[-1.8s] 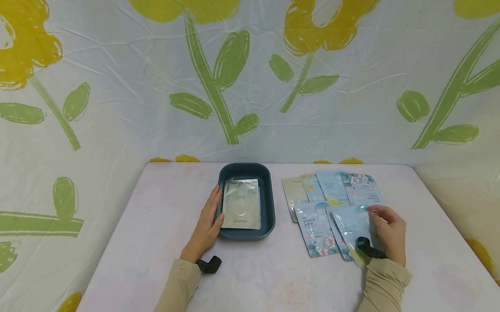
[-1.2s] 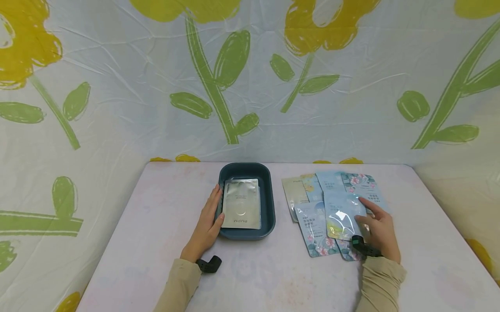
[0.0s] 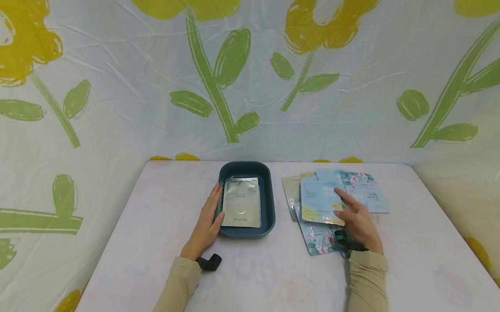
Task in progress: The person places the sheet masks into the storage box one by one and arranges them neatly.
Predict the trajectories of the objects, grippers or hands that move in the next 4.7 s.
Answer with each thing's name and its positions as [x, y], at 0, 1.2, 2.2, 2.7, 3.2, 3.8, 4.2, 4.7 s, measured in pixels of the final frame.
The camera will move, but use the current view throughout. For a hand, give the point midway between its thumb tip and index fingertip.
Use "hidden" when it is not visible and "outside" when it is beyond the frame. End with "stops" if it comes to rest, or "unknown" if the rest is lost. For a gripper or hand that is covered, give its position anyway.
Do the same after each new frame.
blue sheet mask packet with yellow flowers: [322, 202] [286, 189] [246, 196] [239, 200] stops
right hand: [344, 200] [310, 193] [265, 190] [257, 192] [252, 197] [250, 202] [259, 192] [303, 182]

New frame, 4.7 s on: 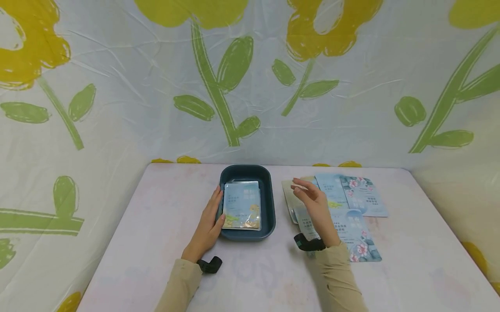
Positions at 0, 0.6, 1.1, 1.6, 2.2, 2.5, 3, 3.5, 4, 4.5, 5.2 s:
blue sheet mask packet with pink flowers: [355, 234] [355, 234] [355, 234] [349, 232] [347, 233] [345, 232] [339, 227] [328, 218] [323, 217] [319, 208] [300, 198]
right hand: [303, 185] [356, 193] [367, 214] [366, 217] [370, 215] [368, 214] [362, 212] [350, 210] [343, 208] [341, 203] [323, 196]

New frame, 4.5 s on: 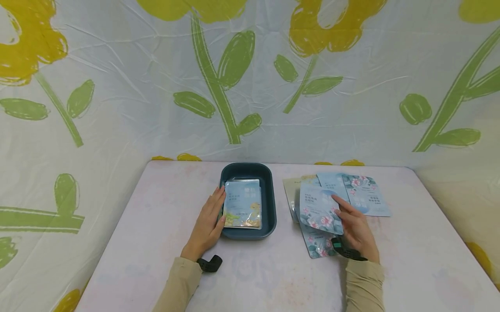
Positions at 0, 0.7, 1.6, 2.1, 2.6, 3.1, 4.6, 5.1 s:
blue sheet mask packet with pink flowers: [321, 208] [302, 197] [264, 193] [245, 201] stops
right hand: [344, 203] [325, 195] [287, 191] [267, 194] [261, 193] [249, 206] [289, 184] [331, 194]

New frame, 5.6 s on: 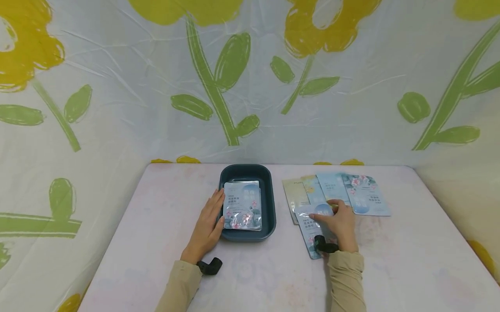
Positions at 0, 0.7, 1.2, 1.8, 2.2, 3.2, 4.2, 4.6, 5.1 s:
blue sheet mask packet with pink flowers: [316, 230] [317, 231] [311, 232] [308, 225] [310, 214] [288, 197] [244, 203] stops
right hand: [329, 210] [334, 208] [328, 207] [330, 210] [335, 204] [315, 197] [270, 195] [260, 194] [259, 190]

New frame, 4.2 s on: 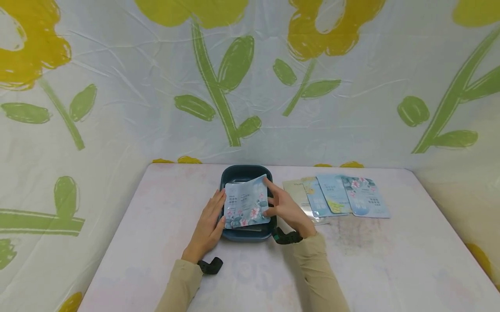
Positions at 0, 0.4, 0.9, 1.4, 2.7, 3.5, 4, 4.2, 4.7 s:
right hand: [272, 196] [261, 195] [261, 191] [242, 208] [244, 190] [328, 165] [382, 182] [386, 186] [374, 195]

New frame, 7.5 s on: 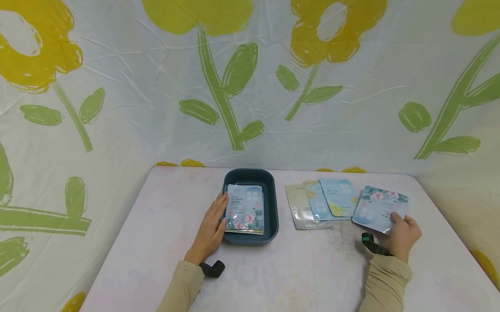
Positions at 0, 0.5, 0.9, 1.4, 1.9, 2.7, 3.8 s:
blue sheet mask packet with pink flowers: [380, 210] [374, 203] [355, 197] [333, 190] [312, 186] [265, 192] [245, 206]
right hand: [405, 212] [399, 204] [380, 196] [358, 191] [336, 187] [290, 189] [268, 201]

